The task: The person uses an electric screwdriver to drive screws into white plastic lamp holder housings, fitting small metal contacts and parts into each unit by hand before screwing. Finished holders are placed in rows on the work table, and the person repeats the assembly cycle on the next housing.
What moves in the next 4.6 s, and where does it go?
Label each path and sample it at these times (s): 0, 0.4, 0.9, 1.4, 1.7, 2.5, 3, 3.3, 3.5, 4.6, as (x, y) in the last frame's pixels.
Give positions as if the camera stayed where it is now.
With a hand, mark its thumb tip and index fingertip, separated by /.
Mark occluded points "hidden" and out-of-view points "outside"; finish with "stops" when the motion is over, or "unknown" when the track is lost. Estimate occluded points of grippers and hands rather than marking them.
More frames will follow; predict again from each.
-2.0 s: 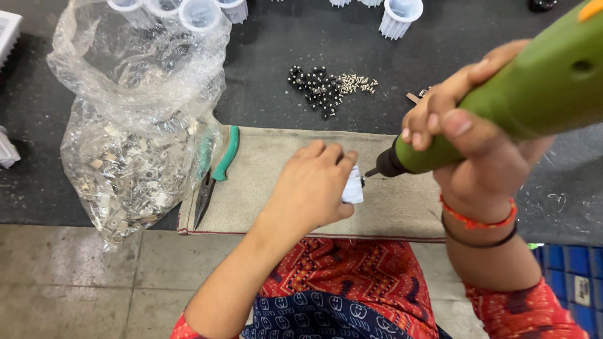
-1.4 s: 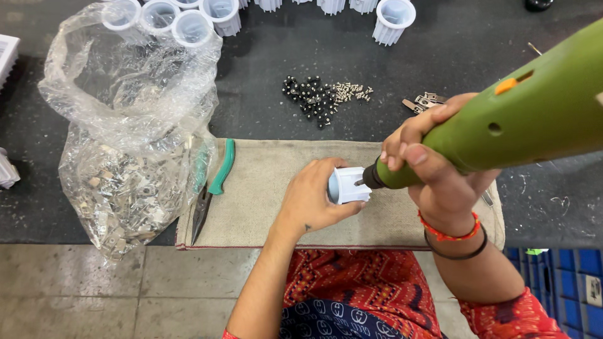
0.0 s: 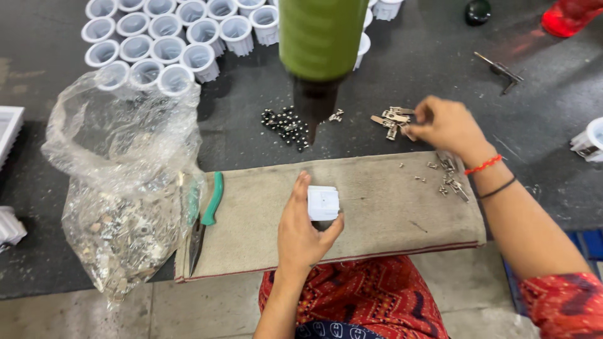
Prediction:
white plastic lamp holder housing: (322, 202) (324, 202) (330, 197) (333, 200) (331, 199) (330, 199) (331, 200) (333, 200) (329, 203) (336, 198)
small metal contact clip: (407, 130) (379, 187) (385, 181) (343, 194) (335, 197) (334, 201) (334, 201) (335, 201) (335, 198) (339, 198)
left hand: (339, 215)/(304, 175) (342, 215)/(304, 175) (346, 209)/(306, 172) (348, 215)/(313, 176) (346, 217)/(315, 176) (342, 210)/(328, 172) (343, 208)/(326, 172) (344, 209)/(327, 173) (344, 210)/(327, 172) (349, 201)/(327, 169)
right hand: (406, 130)/(421, 118) (390, 190)/(381, 182) (384, 191)/(385, 178) (354, 207)/(351, 192) (343, 211)/(339, 194) (362, 165)/(353, 166) (348, 119)/(350, 114) (355, 190)/(347, 182) (346, 206)/(337, 197) (378, 115)/(374, 101)

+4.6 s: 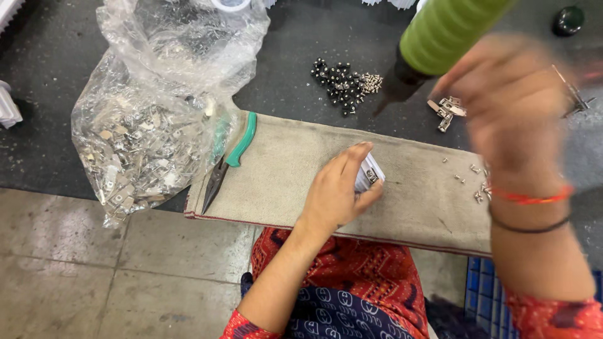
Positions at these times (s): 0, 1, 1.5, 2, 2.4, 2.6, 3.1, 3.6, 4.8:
green electric screwdriver: (452, 28) (524, 156) (515, 165) (497, 172) (525, 130) (554, 148) (546, 136) (531, 124) outside
white plastic lamp holder housing: (368, 175) (369, 177) (373, 180) (379, 185) (363, 180) (342, 206) (359, 186) (358, 188) (349, 174)
small metal contact clip: (371, 176) (371, 178) (375, 181) (381, 187) (359, 191) hidden hidden hidden hidden
left hand: (380, 182)/(368, 143) (380, 184)/(367, 147) (384, 188)/(370, 149) (390, 198)/(374, 157) (368, 199)/(356, 158) (351, 228)/(324, 177) (372, 200)/(354, 156) (370, 202)/(352, 159) (363, 186)/(341, 142)
right hand: (449, 99)/(450, 83) (487, 146)/(497, 141) (467, 159)/(500, 143) (466, 186)/(503, 167) (480, 153)/(497, 132) (524, 162)/(540, 133) (453, 150)/(472, 133) (436, 150)/(454, 133) (425, 115)/(424, 104)

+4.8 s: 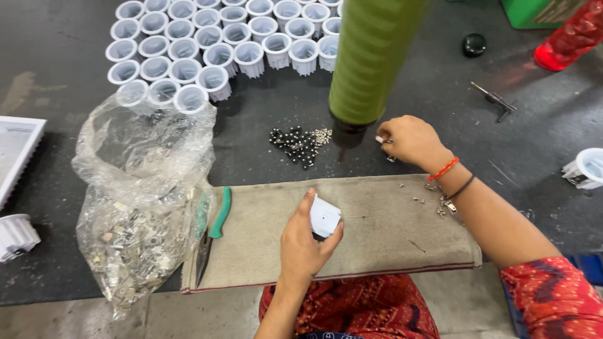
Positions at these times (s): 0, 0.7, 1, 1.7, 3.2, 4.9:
small metal contact clip: (385, 140) (376, 158) (362, 198) (327, 211) (332, 217) (333, 211)
left hand: (340, 225)/(310, 191) (339, 223)/(311, 191) (339, 223)/(312, 191) (338, 226)/(313, 192) (342, 222)/(324, 190) (345, 217)/(325, 188)
right hand: (384, 146)/(381, 136) (369, 168)/(368, 159) (365, 206)/(362, 197) (336, 226)/(333, 215) (351, 148)/(345, 124) unknown

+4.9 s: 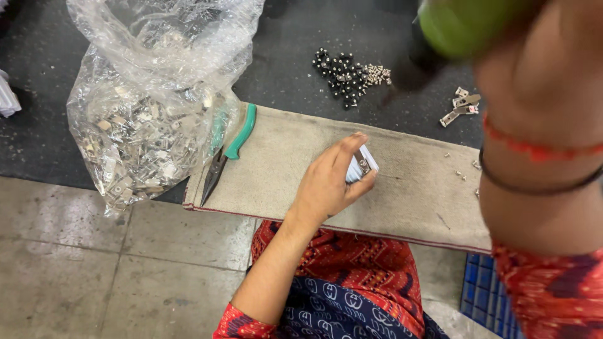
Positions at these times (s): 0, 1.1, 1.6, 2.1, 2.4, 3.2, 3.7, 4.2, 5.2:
green electric screwdriver: hidden (496, 143) (486, 162) (467, 117) outside hidden hidden hidden hidden
white plastic lamp holder housing: (361, 166) (362, 166) (367, 168) (364, 168) (361, 168) outside outside outside outside
white plastic lamp holder housing: outside outside outside outside outside hidden hidden (597, 92) outside
white plastic lamp holder housing: outside outside outside outside outside outside outside (291, 8) (291, 8)
small metal contact clip: (363, 164) (368, 167) (376, 175) (372, 171) (364, 165) hidden hidden hidden hidden
left hand: (373, 174)/(362, 136) (378, 175)/(366, 137) (386, 182)/(373, 144) (382, 180)/(370, 141) (377, 184)/(367, 136) outside (275, 33)/outside (321, 142)/(315, 111) (310, 114)/(304, 89)

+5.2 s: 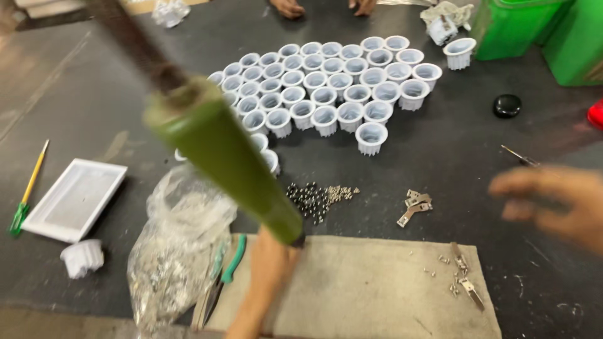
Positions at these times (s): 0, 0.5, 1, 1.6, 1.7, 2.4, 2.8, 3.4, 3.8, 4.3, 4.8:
green electric screwdriver: (231, 165) (231, 165) (272, 207) (390, 222) (395, 224) (391, 230) (382, 226) (365, 227) (389, 223) (414, 212) (413, 220)
white plastic lamp holder housing: hidden (266, 189) (343, 273) (352, 270) (352, 271) (344, 276) stops
small black terminal piece with screw: hidden hidden hidden hidden hidden hidden hidden (303, 200) (298, 200) (319, 268) (316, 276)
left hand: (295, 232)/(288, 213) (259, 183)/(257, 187) (324, 249)/(325, 243) (368, 288)/(339, 251) (368, 289)/(339, 252) (355, 294)/(339, 252) (305, 197)/(305, 184) (302, 205)/(297, 200) (297, 204)/(295, 202) (319, 274)/(318, 266) (317, 278)/(316, 270)
right hand: (509, 203)/(493, 181) (421, 322)/(411, 309) (287, 216)/(303, 155) (354, 235)/(366, 221) (357, 234)/(370, 223) (356, 242)/(368, 231) (350, 240)/(362, 229) (348, 231)/(360, 223) (364, 237)/(376, 222) (364, 246)/(377, 229) (363, 249)/(377, 233)

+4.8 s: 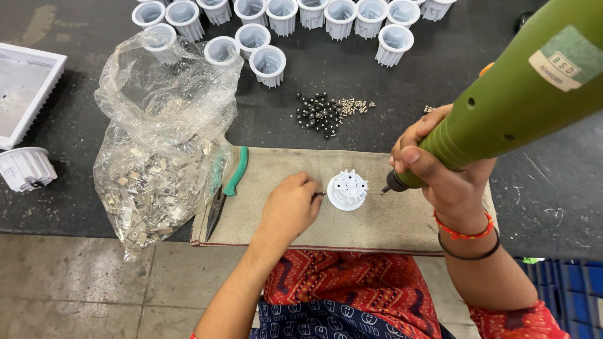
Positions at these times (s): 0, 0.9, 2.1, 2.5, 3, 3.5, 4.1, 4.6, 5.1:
green electric screwdriver: (504, 104) (494, 107) (487, 118) (487, 122) (482, 122) (477, 126) (469, 119) (458, 117) (467, 115)
small black terminal piece with screw: (318, 194) (360, 182) hidden hidden (358, 183) stops
left hand: (320, 196)/(318, 188) (353, 189)/(351, 182) (354, 183)/(350, 180) (352, 190)/(350, 182) (353, 194)/(351, 185) (350, 197)/(350, 188) (351, 191)/(350, 186) (354, 192)/(352, 186) (358, 205)/(351, 162)
right hand: (409, 150)/(426, 133) (405, 148)/(422, 132) (405, 149)/(425, 134) (407, 150)/(427, 133) (401, 149)/(422, 133) (395, 151)/(418, 131) (390, 142)/(410, 129) (382, 144)/(401, 132) (403, 133)/(423, 114)

